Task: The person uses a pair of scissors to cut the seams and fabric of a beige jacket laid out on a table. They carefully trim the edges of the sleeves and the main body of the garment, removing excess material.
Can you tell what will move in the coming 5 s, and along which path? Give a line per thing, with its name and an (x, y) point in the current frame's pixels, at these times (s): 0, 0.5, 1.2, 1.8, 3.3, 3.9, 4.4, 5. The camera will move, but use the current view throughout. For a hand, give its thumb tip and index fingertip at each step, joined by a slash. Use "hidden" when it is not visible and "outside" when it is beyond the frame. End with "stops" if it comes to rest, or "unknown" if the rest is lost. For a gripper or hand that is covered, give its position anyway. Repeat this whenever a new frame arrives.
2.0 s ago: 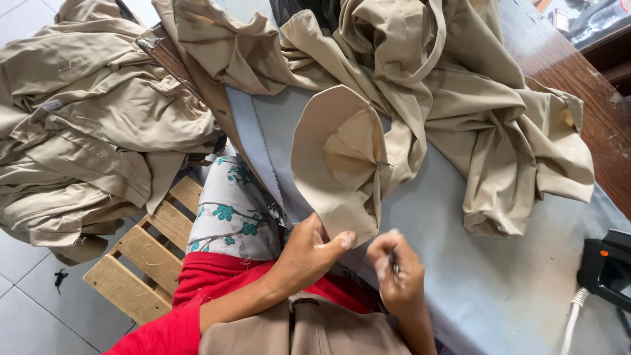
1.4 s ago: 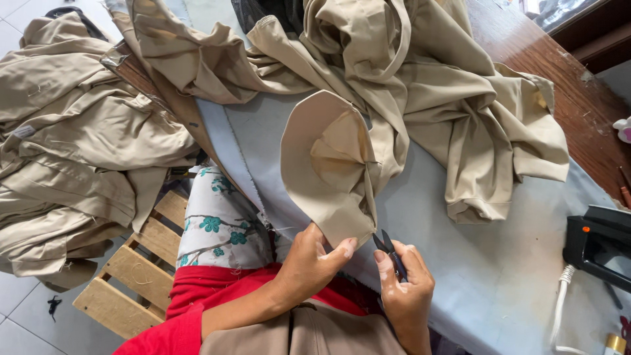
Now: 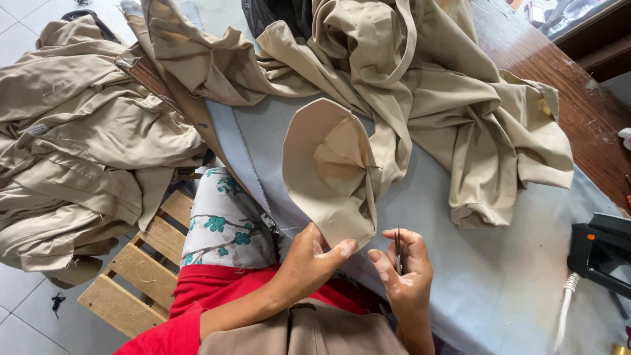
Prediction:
black thread snips: (398, 252) (400, 296) (392, 246) (384, 243) (371, 247) (368, 240) (386, 236) (399, 247)
left hand: (352, 246)/(351, 237) (342, 243)/(342, 226) (341, 252)/(313, 249) (340, 219)/(345, 212) (325, 227)/(334, 214) (340, 238)/(337, 245) (349, 249)/(338, 263) (313, 172)/(311, 157)
right hand: (375, 257)/(386, 243) (376, 295)/(377, 307) (378, 244)/(367, 257) (365, 233)/(362, 221) (360, 256)/(360, 274) (367, 255)/(357, 251) (382, 251)/(369, 252) (386, 254)/(387, 265)

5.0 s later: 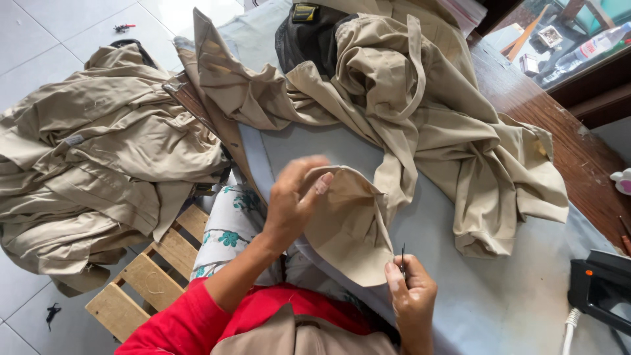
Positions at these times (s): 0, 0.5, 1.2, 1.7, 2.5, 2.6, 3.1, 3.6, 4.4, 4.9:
black thread snips: (403, 264) (433, 265) (410, 266) (383, 266) (390, 250) (386, 251) (388, 252) (389, 259) (416, 255) (417, 271)
left hand: (327, 188)/(326, 175) (382, 247)/(371, 273) (356, 229)/(356, 256) (357, 230)/(358, 251) (358, 233)/(371, 241) (358, 232)/(369, 242) (361, 238)/(377, 240) (367, 243)/(370, 254) (375, 330)/(384, 306) (355, 249)/(357, 259)
right hand: (391, 270)/(392, 282) (412, 259)/(411, 252) (387, 257)/(387, 261) (366, 260)/(364, 265) (381, 252)/(383, 257) (378, 256)/(382, 259) (379, 256)/(383, 260) (380, 263)/(383, 267) (391, 250)/(389, 248) (398, 261)/(392, 262)

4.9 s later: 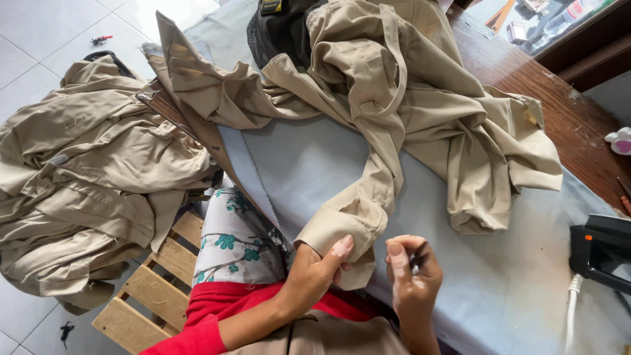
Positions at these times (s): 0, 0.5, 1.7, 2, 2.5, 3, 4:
black thread snips: (415, 260) (400, 262) (419, 266) (427, 275) (424, 281) (413, 276) (410, 275)
beige jacket with black lining: (394, 104) (397, 101) (396, 100) (396, 100) (409, 105) stops
left hand: (350, 244)/(354, 253) (366, 249)/(375, 236) (377, 255)/(383, 240) (388, 263)/(393, 249) (389, 267)/(389, 255) stops
right hand: (395, 252)/(389, 253) (392, 268)/(397, 253) (408, 252)/(406, 257) (411, 262)/(411, 264) (413, 271)/(407, 279) (402, 279)/(406, 269) (400, 278)/(403, 274)

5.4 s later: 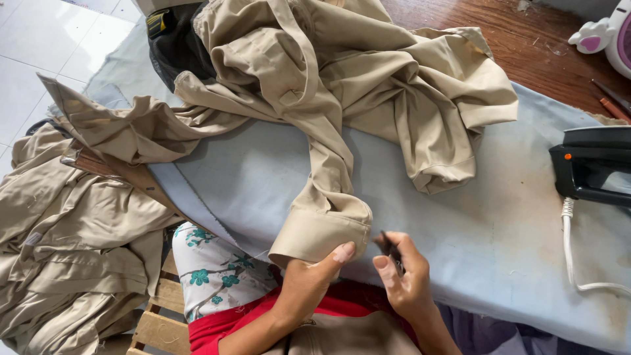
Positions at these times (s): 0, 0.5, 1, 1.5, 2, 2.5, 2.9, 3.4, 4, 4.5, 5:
black thread snips: (390, 251) (381, 259) (374, 261) (368, 254) (397, 235) (367, 250) (374, 241) (409, 242) (365, 211) (342, 220) (339, 212)
beige jacket with black lining: (319, 89) (319, 90) (316, 91) (317, 92) (314, 93) (313, 90) (317, 91) (317, 90) (304, 92) (299, 98) (278, 105)
left hand: (349, 252)/(346, 241) (348, 255)/(347, 238) (341, 257)/(342, 238) (339, 267)/(345, 245) (323, 260)/(323, 230) (324, 261)/(326, 236) (329, 265)/(331, 241) (314, 245)/(316, 220) (305, 262)/(297, 229) (277, 252)/(280, 228) (263, 254)/(270, 224)
right hand: (380, 260)/(381, 248) (370, 266)/(369, 258) (362, 266)/(363, 260) (347, 256)/(353, 239) (376, 233)/(372, 249) (356, 260)/(361, 248) (364, 251)/(360, 247) (392, 241)/(387, 251) (340, 214)/(343, 228) (323, 228)/(329, 243) (314, 218)/(327, 239)

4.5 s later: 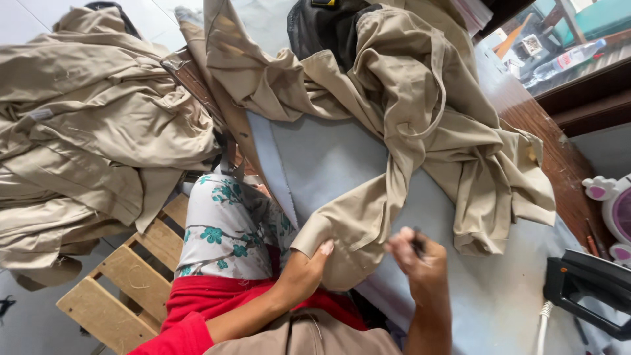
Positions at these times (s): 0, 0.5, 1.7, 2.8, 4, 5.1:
black thread snips: (418, 246) (415, 238) (442, 121) (401, 241) (523, 227) hidden
beige jacket with black lining: (422, 126) (414, 125) (450, 125) (440, 133) (424, 110) (433, 93)
left hand: (331, 247)/(335, 225) (325, 243)/(336, 219) (315, 192)/(321, 187) (372, 238)/(359, 212) (277, 176)/(237, 156) (292, 61)/(273, 62)
right hand: (397, 245)/(393, 260) (385, 232)/(391, 256) (421, 123)/(428, 130) (388, 240)/(371, 218) (547, 204)/(537, 199) (501, 197)/(509, 147)

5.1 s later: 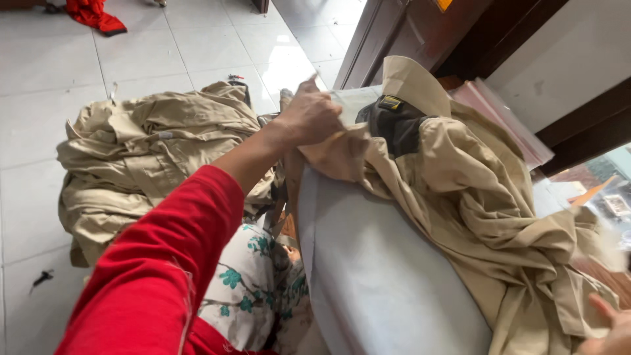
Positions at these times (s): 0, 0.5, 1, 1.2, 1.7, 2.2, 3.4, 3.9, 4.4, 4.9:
black thread snips: hidden (416, 254) (389, 296) (394, 296) (400, 281) (384, 299) (416, 278) (397, 281) (425, 309) (392, 334)
beige jacket with black lining: (468, 187) (470, 215) (461, 221) (465, 222) (462, 216) (460, 218) (463, 219) (466, 222) (467, 213) (458, 218)
left hand: (349, 132)/(334, 130) (356, 223)/(355, 223) (291, 272)/(305, 258) (324, 297)/(333, 290) (323, 312)/(324, 299) (323, 313)/(328, 303) (303, 231)/(324, 216) (327, 175)/(324, 171) (322, 262)/(331, 251) (339, 279)/(353, 265)
right hand: (559, 350)/(572, 290) (397, 259)/(397, 246) (368, 296)/(371, 306) (369, 300)/(372, 292) (375, 287)/(371, 291) (358, 315)/(363, 312) (390, 280)/(402, 265) (380, 281)/(377, 266) (400, 303)/(393, 289) (376, 323)/(367, 332)

